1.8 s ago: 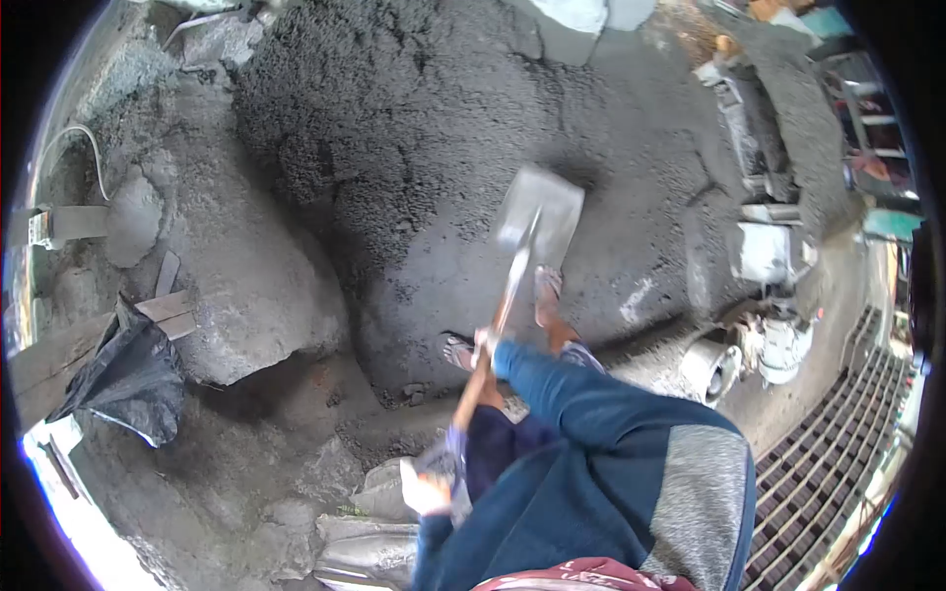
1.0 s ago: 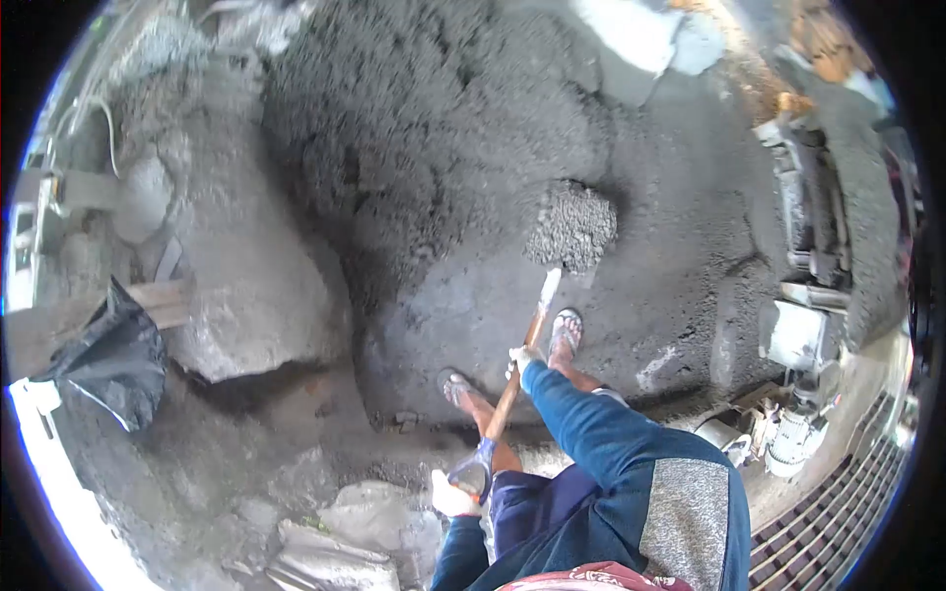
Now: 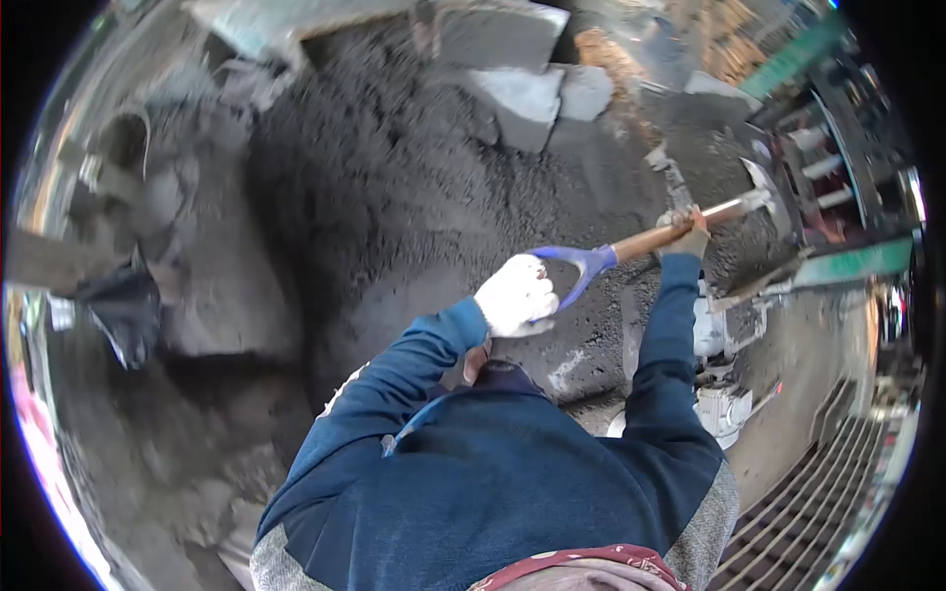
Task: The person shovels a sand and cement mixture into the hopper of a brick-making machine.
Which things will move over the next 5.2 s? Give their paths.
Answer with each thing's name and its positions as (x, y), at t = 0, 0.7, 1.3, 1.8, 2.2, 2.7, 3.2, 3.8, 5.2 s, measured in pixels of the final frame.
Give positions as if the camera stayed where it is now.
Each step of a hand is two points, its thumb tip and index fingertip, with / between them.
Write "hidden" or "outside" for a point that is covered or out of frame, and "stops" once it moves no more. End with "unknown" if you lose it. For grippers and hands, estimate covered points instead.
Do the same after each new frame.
shovel with wooden shaft and blue D-grip: (662, 235) (413, 357) (464, 316) (522, 222) (680, 80) (548, 218) (386, 318) (349, 323) (444, 293)
left hand: (546, 328)/(538, 310) (324, 462)/(336, 471) (391, 389)/(400, 394) (361, 342)/(373, 353) (582, 76)/(576, 65) (410, 339)/(419, 351) (306, 368)/(308, 386) (312, 381)/(305, 381) (445, 364)/(444, 362)
right hand: (695, 204)/(692, 217) (393, 385)/(395, 387) (454, 318)/(455, 319) (494, 224)/(502, 229) (701, 78)/(700, 79) (544, 199)/(546, 210) (388, 317)/(389, 322) (354, 331)/(354, 332) (438, 286)/(443, 293)

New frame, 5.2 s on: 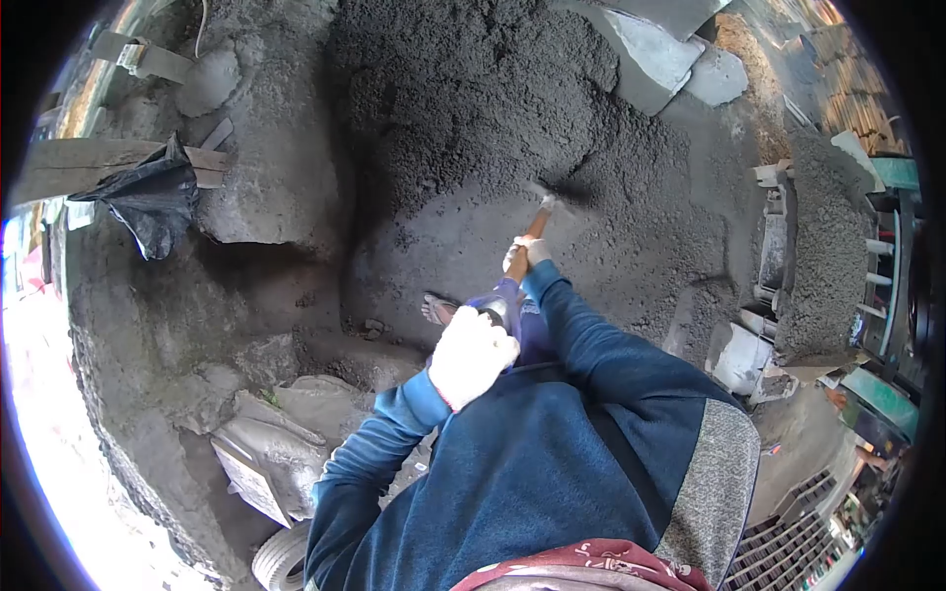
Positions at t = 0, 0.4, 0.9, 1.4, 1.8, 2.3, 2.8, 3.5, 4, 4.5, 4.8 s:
shovel with wooden shaft and blue D-grip: (523, 257) (504, 271) (551, 271) (526, 265) (484, 279) (396, 195) (438, 213) (425, 264) (363, 333) (334, 356) (342, 273)
left hand: (506, 357)/(506, 352) (512, 366)/(513, 359) (381, 377)/(373, 371) (394, 448)/(398, 452) (346, 414)/(351, 412) (373, 435)/(377, 439) (334, 383)/(340, 383) (341, 405)/(348, 405) (354, 449)/(358, 454) (318, 374)/(333, 381) (316, 253)/(319, 256)
right hand: (514, 236)/(518, 245) (497, 254)/(501, 263) (544, 245)/(543, 255) (539, 257)/(528, 259) (469, 257)/(471, 269) (385, 184)/(391, 192) (420, 202)/(427, 213) (407, 252)/(413, 262) (350, 330)/(355, 331) (326, 363)/(334, 363) (259, 349)/(273, 310)

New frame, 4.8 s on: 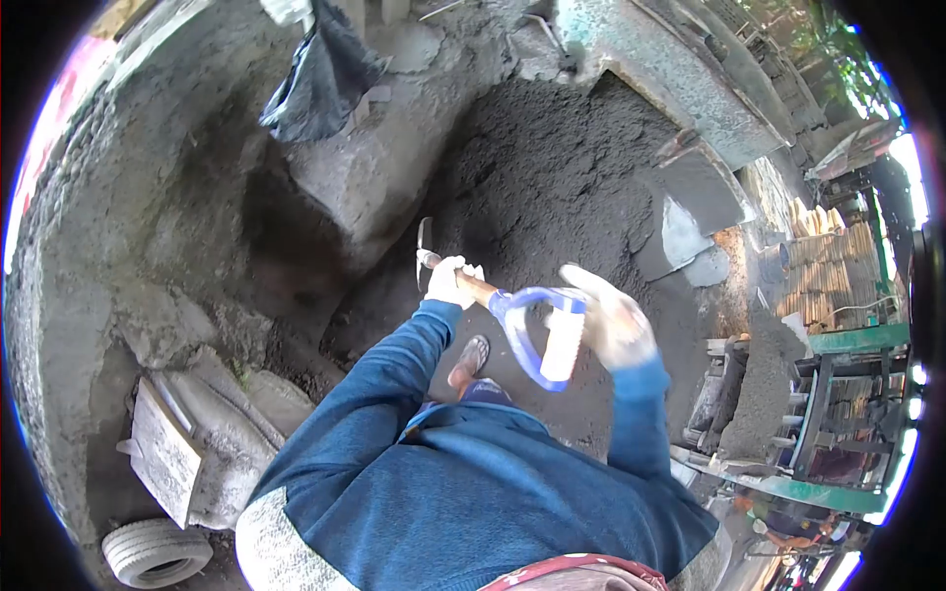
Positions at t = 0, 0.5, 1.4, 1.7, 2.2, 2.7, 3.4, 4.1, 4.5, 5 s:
shovel with wooden shaft and blue D-grip: (476, 288) (519, 243) (499, 315) (512, 293) (493, 315) (557, 305) (614, 297) (624, 355) (602, 346) (598, 321)
left hand: (463, 259)/(460, 263) (528, 236)/(525, 249) (499, 307)/(499, 311) (518, 290)/(516, 295) (447, 297)/(455, 307) (513, 278)/(512, 283) (585, 263)/(582, 270) (651, 339)/(646, 341) (641, 333)/(634, 338) (614, 301)/(610, 308)
right hand: (579, 295)/(560, 276) (581, 295)/(585, 284) (559, 377)/(560, 346) (548, 357)/(551, 330) (612, 340)/(614, 315) (658, 364)/(672, 351) (675, 388)/(678, 389) (542, 471)/(537, 467) (507, 456)/(498, 456) (807, 361)/(816, 360)

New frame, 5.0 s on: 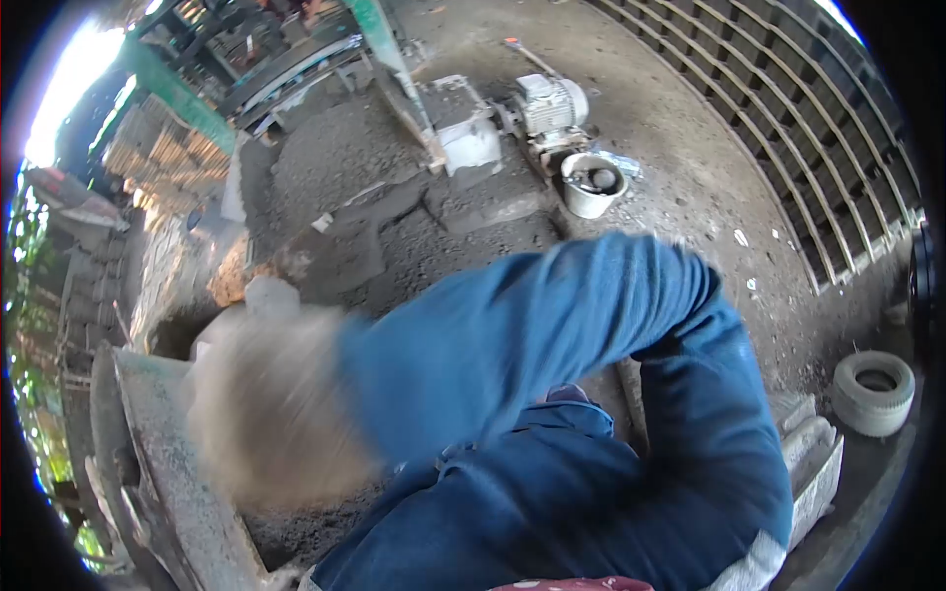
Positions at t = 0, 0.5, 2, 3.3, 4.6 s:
shovel with wooden shaft and blue D-grip: (450, 425) (436, 442) (451, 330) (356, 182) (365, 153)
left hand: (417, 423)/(428, 423) (395, 461)/(402, 457) (423, 300)/(427, 306) (338, 147)/(338, 154) (346, 115)/(353, 127)
right hand: (302, 418)/(275, 399) (255, 533)/(230, 530) (632, 414)/(629, 415) (517, 302)/(517, 305) (554, 275)/(574, 267)

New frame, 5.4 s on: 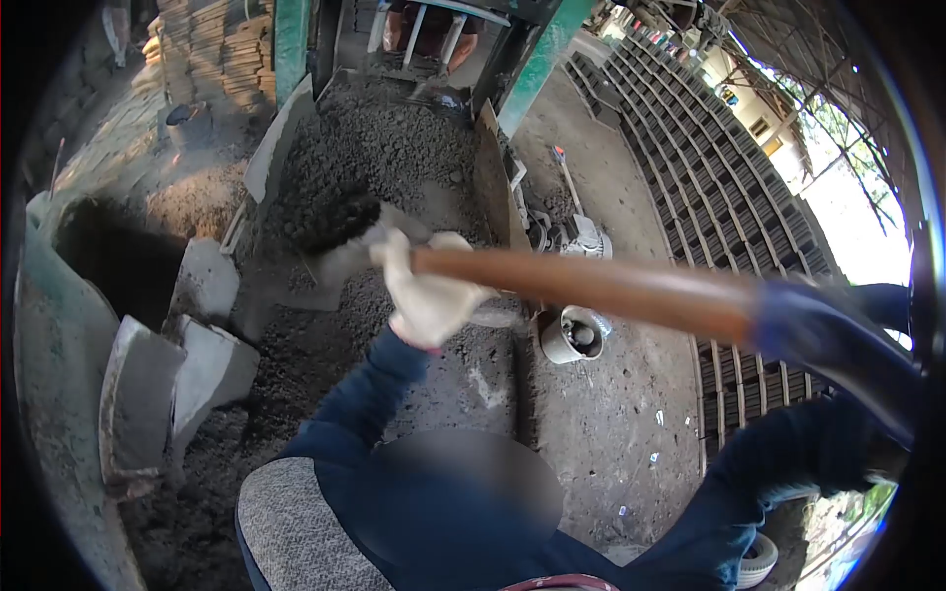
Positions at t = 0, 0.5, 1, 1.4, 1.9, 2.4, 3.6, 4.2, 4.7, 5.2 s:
shovel with wooden shaft and blue D-grip: (503, 272) (450, 220) (419, 458) (449, 565) outside outside (389, 579) outside outside outside
left hand: (392, 234)/(464, 253) (416, 163)/(417, 175) (405, 444)/(415, 452) (402, 576)/(413, 575) outside outside (374, 566)/(374, 569) outside outside outside
right hand: (819, 291)/(840, 263) (602, 346)/(615, 350) (564, 428)/(566, 426) (517, 461)/(505, 445) outside outside (513, 535)/(514, 536) outside outside outside

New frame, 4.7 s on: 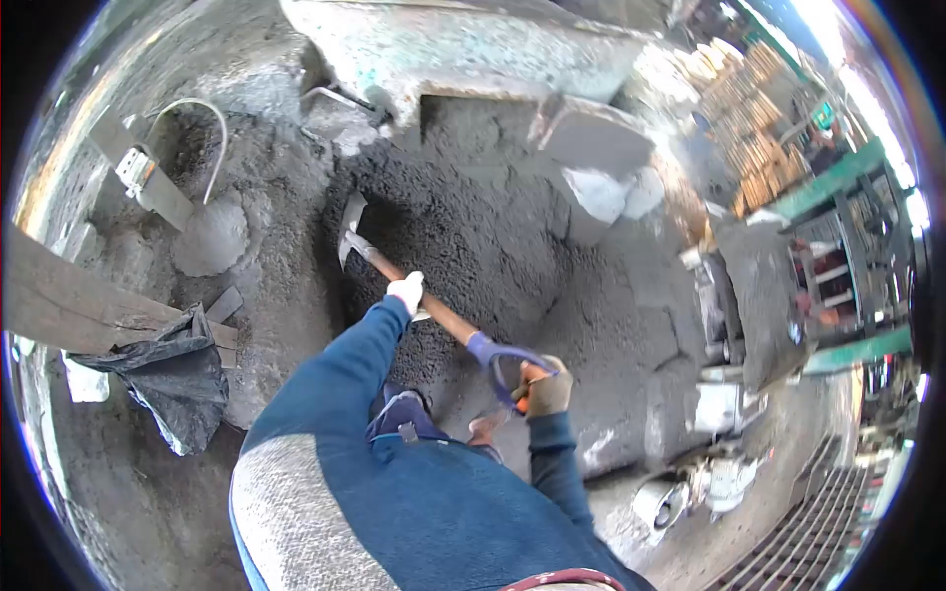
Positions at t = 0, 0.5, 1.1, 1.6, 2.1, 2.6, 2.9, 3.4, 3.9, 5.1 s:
shovel with wooden shaft and blue D-grip: (430, 304) (528, 328) (567, 326) (491, 360) (413, 352) (370, 423) (392, 359) (505, 338) (699, 255) (426, 347)
left hand: (417, 275)/(415, 286) (545, 329)/(537, 332) (577, 324)/(573, 330) (483, 386)/(494, 390) (329, 484)/(353, 490) (343, 476)/(350, 476) (341, 462)/(360, 465) (366, 417)/(389, 429) (607, 302)/(604, 279) (341, 417)/(357, 428)
right hand: (521, 370)/(524, 371) (600, 465)/(597, 469) (618, 411)/(611, 414) (530, 289)/(527, 294) (424, 301)/(426, 308) (369, 418)/(370, 422) (384, 346)/(386, 348) (504, 320)/(509, 319) (726, 236)/(720, 240) (420, 341)/(421, 343)

